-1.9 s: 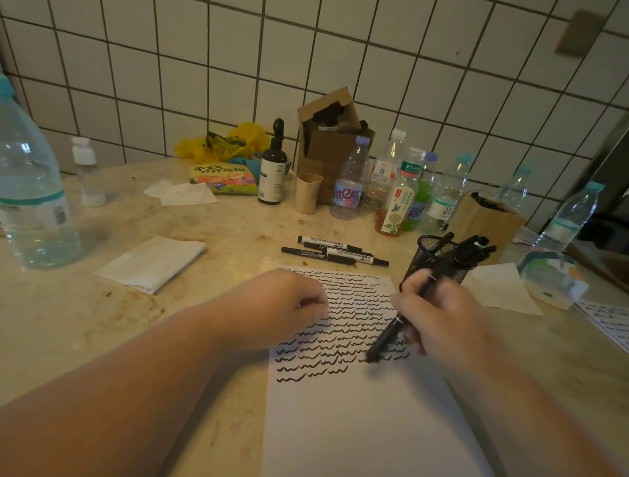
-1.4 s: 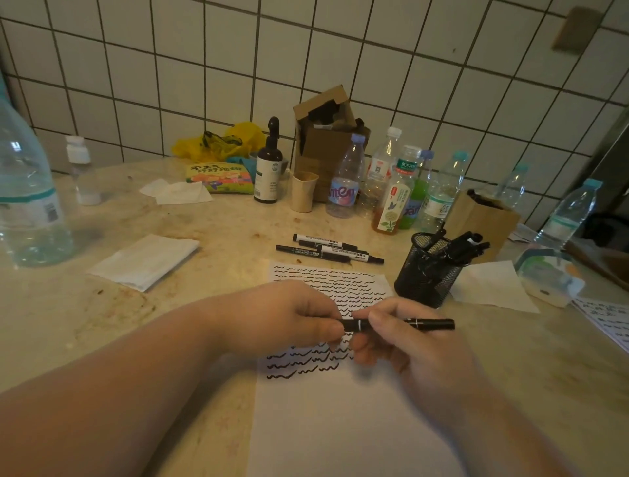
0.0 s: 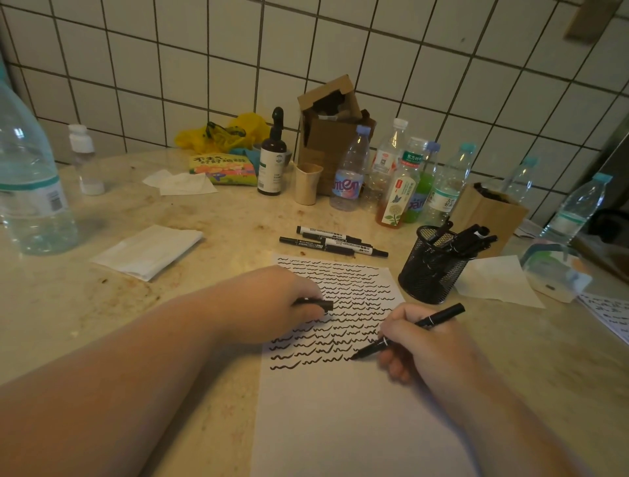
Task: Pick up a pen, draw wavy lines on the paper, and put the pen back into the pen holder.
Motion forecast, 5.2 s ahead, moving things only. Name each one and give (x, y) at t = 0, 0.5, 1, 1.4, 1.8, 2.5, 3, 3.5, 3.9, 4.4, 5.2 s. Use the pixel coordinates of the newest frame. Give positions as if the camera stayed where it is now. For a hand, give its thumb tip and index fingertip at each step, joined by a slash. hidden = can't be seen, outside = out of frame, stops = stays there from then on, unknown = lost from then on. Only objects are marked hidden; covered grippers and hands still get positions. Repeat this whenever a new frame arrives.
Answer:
black marker pen: (408, 331) (416, 311) (391, 311) (389, 300) (478, 235) hidden hidden hidden hidden hidden hidden
black marker pen: (316, 246) (316, 246) (316, 246) (316, 246) (316, 246) (315, 243) (326, 255) (391, 292) (451, 309) (428, 335) (439, 322)
left hand: (327, 308)/(321, 315) (330, 318)/(336, 315) (342, 315)/(341, 318) (342, 296)/(350, 297) (333, 301)/(338, 293) (329, 299)/(336, 298) (326, 296)/(334, 296) (349, 309)/(351, 315) (328, 300)/(318, 334) (328, 309)/(326, 309) (328, 308)/(330, 308)
right hand: (382, 328)/(377, 345) (396, 297)/(384, 309) (388, 309)/(373, 305) (387, 298)/(368, 291) (474, 225)/(461, 216) (345, 250)/(338, 242) (334, 259)/(343, 255) (371, 268)/(356, 288) (424, 295)/(416, 312) (400, 325)/(395, 341) (408, 307)/(406, 318)

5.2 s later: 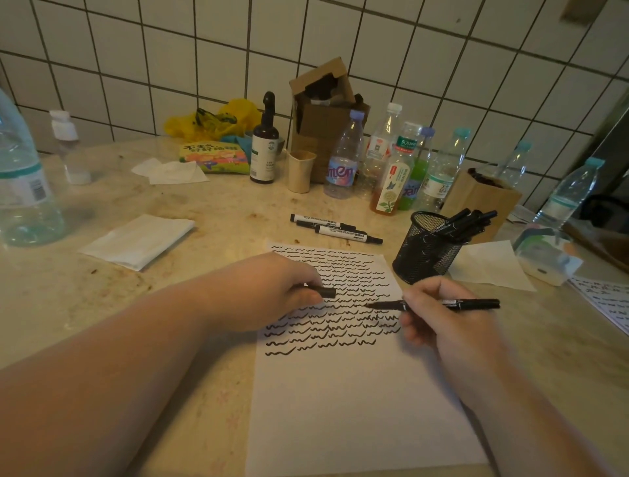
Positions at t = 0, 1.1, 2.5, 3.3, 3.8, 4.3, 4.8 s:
black marker pen: (432, 305) (392, 293) hidden hidden hidden hidden hidden
white marker with black cap: (348, 234) (348, 234) (341, 232) (403, 266) (390, 290) (444, 294) (424, 305)
left hand: (322, 295)/(324, 295) (338, 282)/(339, 295) (329, 288)/(327, 291) (323, 283)/(320, 293) (347, 305)/(344, 301) (328, 307)/(307, 326) (324, 299)/(307, 306)
right hand: (402, 292)/(400, 302) (389, 301)/(374, 283) (355, 244)/(351, 235) (381, 266)/(376, 269) (377, 283)/(357, 285) (417, 282)/(422, 303) (404, 295)/(398, 320)

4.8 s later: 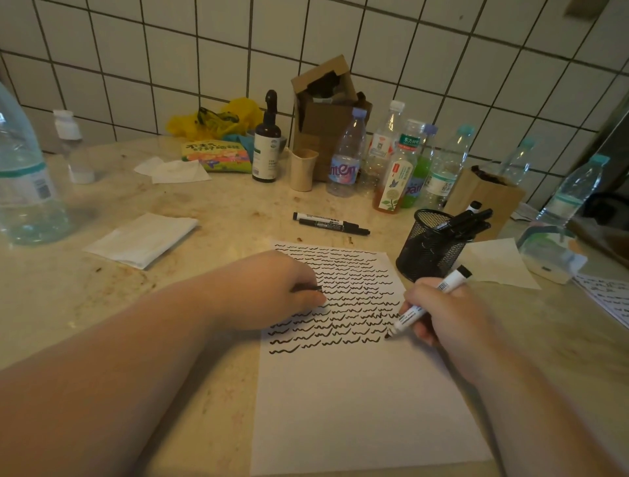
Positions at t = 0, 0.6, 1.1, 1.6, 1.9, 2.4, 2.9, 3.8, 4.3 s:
white marker with black cap: (429, 302) (435, 301) (402, 287) (376, 292) (373, 301) (449, 219) (453, 213) (435, 214) (435, 214)
left hand: (328, 297)/(311, 304) (328, 295)/(312, 304) (333, 298)/(332, 293) (337, 285)/(334, 299) (336, 287)/(309, 316) (327, 265)/(332, 255) (329, 277)/(330, 284) (329, 277)/(331, 283) (322, 277)/(327, 282)
right hand: (408, 293)/(403, 318) (415, 293)/(412, 315) (406, 269)/(378, 277) (388, 298)/(370, 286) (381, 302)/(368, 299) (464, 230)/(453, 220) (446, 194)/(462, 184) (337, 226)/(331, 209) (328, 236)/(331, 226)

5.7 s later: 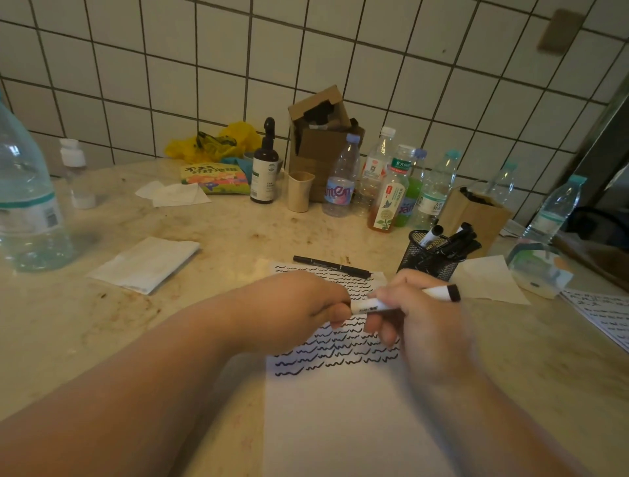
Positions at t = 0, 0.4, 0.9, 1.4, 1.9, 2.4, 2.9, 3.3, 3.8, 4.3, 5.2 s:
white marker with black cap: (395, 301) (448, 296) (340, 350) (328, 366) (368, 346) (383, 303) (373, 307) (378, 307) (450, 245) (452, 233) (438, 243)
left hand: (349, 309)/(338, 329) (329, 280)/(324, 283) (321, 316)/(319, 310) (323, 322)/(319, 314) (320, 323)/(313, 320) (314, 306)/(313, 315) (327, 303)/(329, 318) (328, 291)/(322, 313) (318, 283)/(327, 289) (308, 291)/(329, 296) (305, 293)/(323, 300)
right hand: (372, 287)/(371, 310) (420, 281)/(411, 302) (312, 346)/(309, 357) (301, 362)/(298, 374) (338, 338)/(335, 351) (379, 289)/(361, 296) (369, 307)/(359, 302) (376, 307)/(361, 301) (459, 246)/(444, 237) (431, 231)/(443, 228) (344, 275)/(343, 268)

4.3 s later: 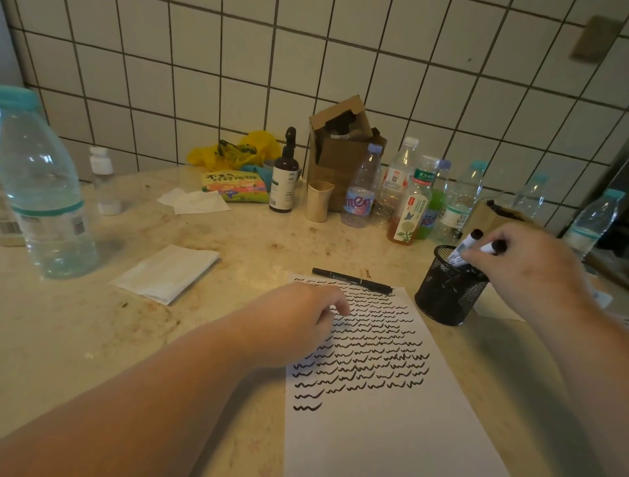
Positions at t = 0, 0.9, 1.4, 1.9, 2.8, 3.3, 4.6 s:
white marker with black cap: (485, 252) (469, 262) stops
black marker pen: (352, 280) (357, 278) (387, 312) (446, 325) (397, 390) (410, 388) (396, 363)
left hand: (329, 308)/(350, 313) (325, 310)/(344, 317) (361, 321)/(366, 306) (337, 337)/(334, 361) (337, 336)/(329, 335) (336, 336)/(329, 336) (334, 337)/(338, 357)
right hand: (460, 248)/(474, 246) (365, 291)/(364, 283) (382, 293)/(367, 304) (414, 304)/(410, 324) (364, 371)/(362, 392) (379, 371)/(378, 394) (389, 369)/(374, 352)

